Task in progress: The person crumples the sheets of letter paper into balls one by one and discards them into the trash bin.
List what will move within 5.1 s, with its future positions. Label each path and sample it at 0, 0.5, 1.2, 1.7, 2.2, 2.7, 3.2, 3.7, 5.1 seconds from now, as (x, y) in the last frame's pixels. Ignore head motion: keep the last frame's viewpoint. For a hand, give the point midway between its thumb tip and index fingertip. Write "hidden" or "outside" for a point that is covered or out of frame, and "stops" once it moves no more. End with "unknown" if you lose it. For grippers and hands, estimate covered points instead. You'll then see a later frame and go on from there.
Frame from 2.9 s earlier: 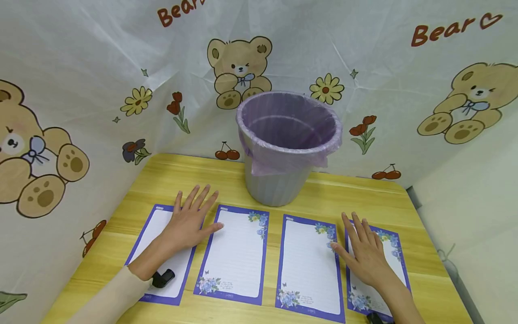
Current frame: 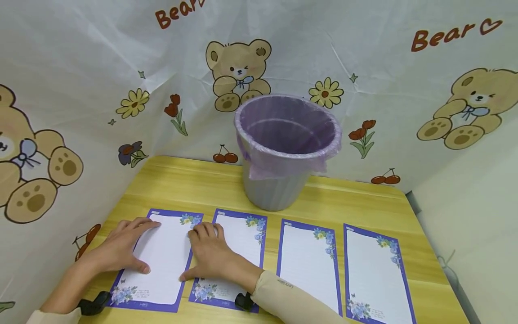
purple-bordered floral letter paper: (157, 260) (158, 262) (158, 270) (169, 266) (200, 260) (237, 254) (251, 252) (254, 251) (260, 246)
left hand: (159, 248) (160, 252) (161, 261) (173, 254) (201, 244) (233, 237) (248, 232) (249, 226) (251, 218)
right hand: (186, 257) (186, 256) (189, 255) (204, 248) (239, 243) (278, 233) (294, 235) (300, 230) (298, 231)

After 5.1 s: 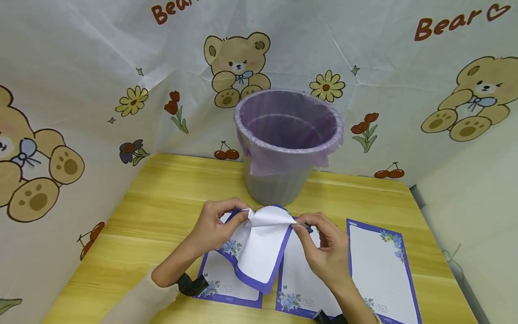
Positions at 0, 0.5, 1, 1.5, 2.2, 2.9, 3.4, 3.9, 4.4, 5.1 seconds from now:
left hand: (252, 215) (258, 226) (268, 235) (280, 231) (281, 227) (277, 227) (269, 219) (274, 218) (270, 226) (268, 232)
right hand: (299, 227) (295, 227) (290, 224) (288, 222) (287, 231) stops

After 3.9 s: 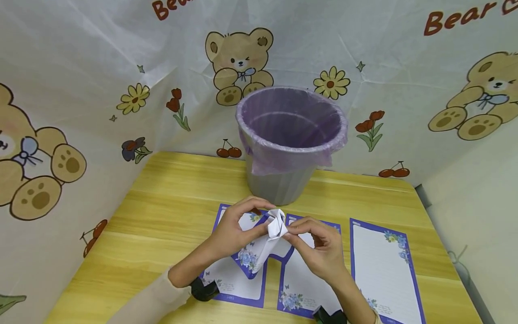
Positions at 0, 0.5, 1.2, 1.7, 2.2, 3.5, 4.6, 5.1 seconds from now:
purple-bordered floral letter paper: (268, 241) (269, 240) (271, 241) (275, 238) (276, 237) (271, 234) (272, 242) (277, 250)
left hand: (276, 219) (271, 226) (270, 233) (273, 234) (275, 236) (269, 218) (276, 233) (271, 245)

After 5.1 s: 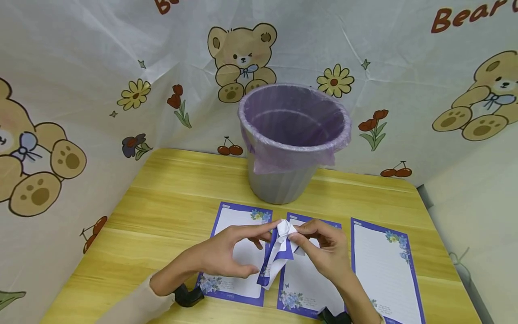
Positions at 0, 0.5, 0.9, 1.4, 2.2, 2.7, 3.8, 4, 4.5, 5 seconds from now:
purple-bordered floral letter paper: (278, 250) (278, 253) (275, 254) (274, 252) (267, 234) (270, 234) (274, 227) (273, 225) (272, 229) (278, 240)
left hand: (272, 245) (276, 250) (279, 250) (276, 245) (267, 231) (267, 229) (267, 227) (269, 223) (271, 223) (270, 235)
right hand: (296, 237) (293, 240) (292, 239) (284, 241) (282, 240) (274, 239) (287, 231) (288, 232) stops

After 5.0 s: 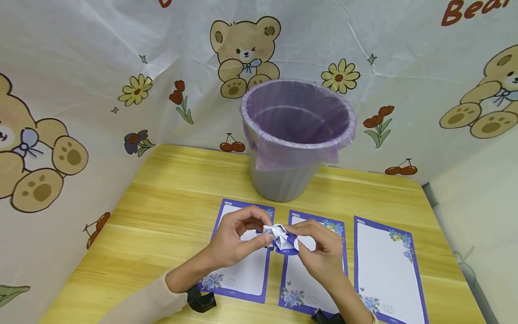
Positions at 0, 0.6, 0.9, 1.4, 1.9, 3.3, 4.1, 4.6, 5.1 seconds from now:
left hand: (272, 233) (269, 230) (270, 231) (274, 236) (271, 238) (264, 235) (264, 237) stops
right hand: (290, 234) (291, 230) (287, 234) (286, 242) (286, 240) (311, 207) (352, 158) (362, 128) (354, 114)

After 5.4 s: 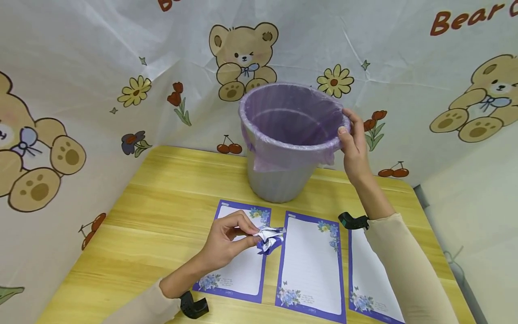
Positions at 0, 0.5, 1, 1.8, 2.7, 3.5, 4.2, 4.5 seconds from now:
purple-bordered floral letter paper: (270, 238) (268, 237) (264, 226) (262, 193) (264, 153) (273, 114) (287, 108) (295, 109)
left hand: (260, 240) (258, 238) (254, 229) (249, 195) (253, 152) (261, 113) (281, 101) (293, 103)

